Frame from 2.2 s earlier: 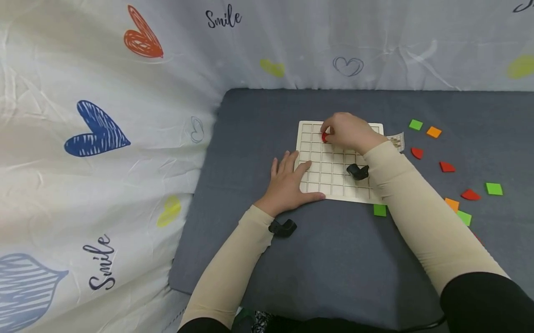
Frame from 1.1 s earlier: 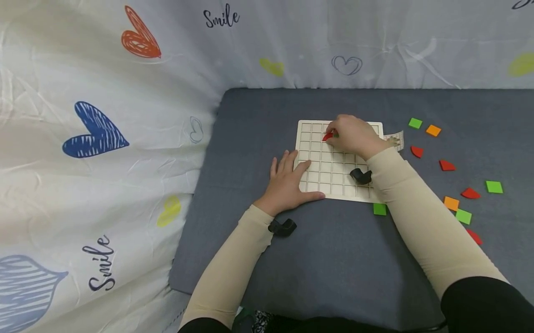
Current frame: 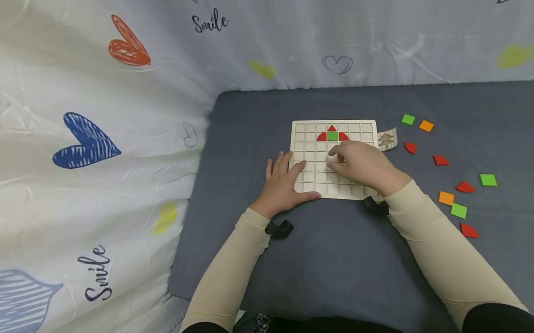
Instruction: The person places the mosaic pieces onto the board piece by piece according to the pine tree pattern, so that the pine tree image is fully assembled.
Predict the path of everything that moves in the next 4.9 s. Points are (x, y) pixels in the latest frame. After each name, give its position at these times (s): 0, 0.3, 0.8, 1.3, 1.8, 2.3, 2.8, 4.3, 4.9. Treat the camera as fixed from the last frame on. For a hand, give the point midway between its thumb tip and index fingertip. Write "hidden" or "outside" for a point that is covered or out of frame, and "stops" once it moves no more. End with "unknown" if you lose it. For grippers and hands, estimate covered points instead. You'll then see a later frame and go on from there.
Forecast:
orange square tile: hidden hidden hidden (409, 198) (408, 199) (406, 199) (399, 184) (337, 147) (335, 145)
right hand: (328, 161) (347, 173) (379, 184) (399, 198) (401, 201) (402, 202) (396, 186) (334, 151) (331, 149)

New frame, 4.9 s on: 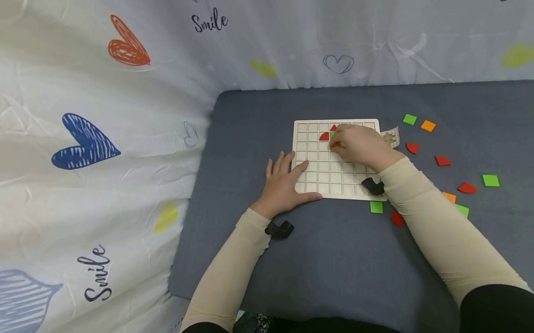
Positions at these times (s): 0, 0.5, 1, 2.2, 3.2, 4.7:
green square tile: hidden hidden hidden hidden (394, 188) (350, 147)
right hand: (331, 149) (331, 149) (334, 150) (376, 177) (393, 191) (349, 149)

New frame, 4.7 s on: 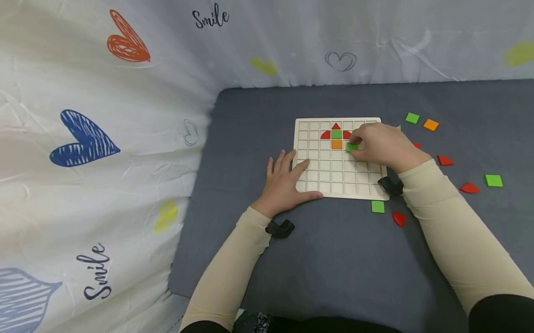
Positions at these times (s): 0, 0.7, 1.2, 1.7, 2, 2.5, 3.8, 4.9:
green square tile: (378, 206) (378, 206) (378, 206) (378, 206) (378, 206) (378, 206) (379, 207) (364, 211)
right hand: (351, 149) (348, 147) (349, 148) (357, 161) (366, 174) (371, 196) (377, 212) (363, 214)

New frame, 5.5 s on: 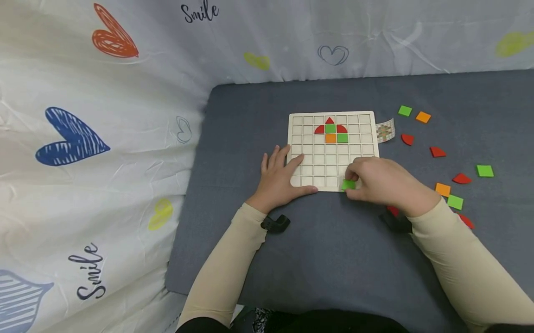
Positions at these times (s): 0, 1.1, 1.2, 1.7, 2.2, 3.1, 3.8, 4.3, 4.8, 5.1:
green square tile: (349, 185) (320, 141) stops
right hand: (349, 188) (320, 141) (319, 140) (316, 140) (317, 140) (330, 151) (357, 154) (387, 148) (411, 141) (412, 141)

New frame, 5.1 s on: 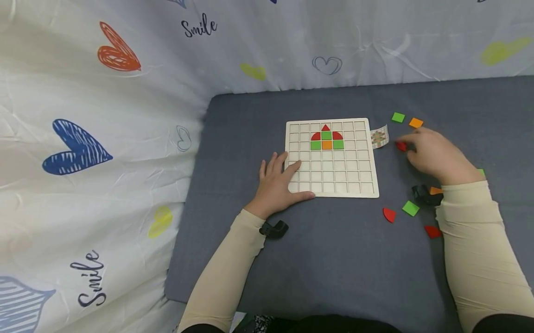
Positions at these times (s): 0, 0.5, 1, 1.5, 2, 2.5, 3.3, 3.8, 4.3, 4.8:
red quarter-circle tile: (401, 146) (397, 153) (396, 154) (391, 157) (369, 148) (352, 141) (348, 144) stops
right hand: (405, 146) (402, 156) (397, 157) (389, 161) (370, 152) (354, 146) (349, 148) (356, 152) (368, 164) (383, 192)

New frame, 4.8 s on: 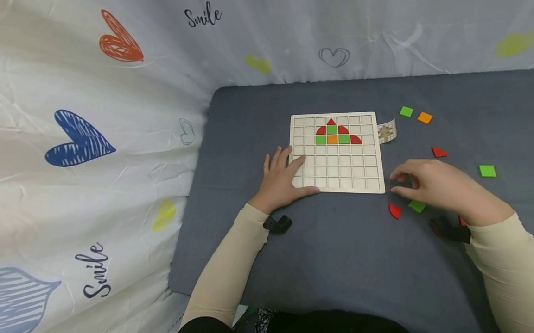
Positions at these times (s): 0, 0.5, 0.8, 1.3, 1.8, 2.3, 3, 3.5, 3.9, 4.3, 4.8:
red quarter-circle tile: (395, 211) (395, 211) (393, 211) (386, 209) (377, 202) (360, 178) (328, 150) (312, 139) stops
right hand: (390, 188) (394, 209) (392, 212) (387, 214) (379, 207) (360, 183) (330, 153) (313, 140) stops

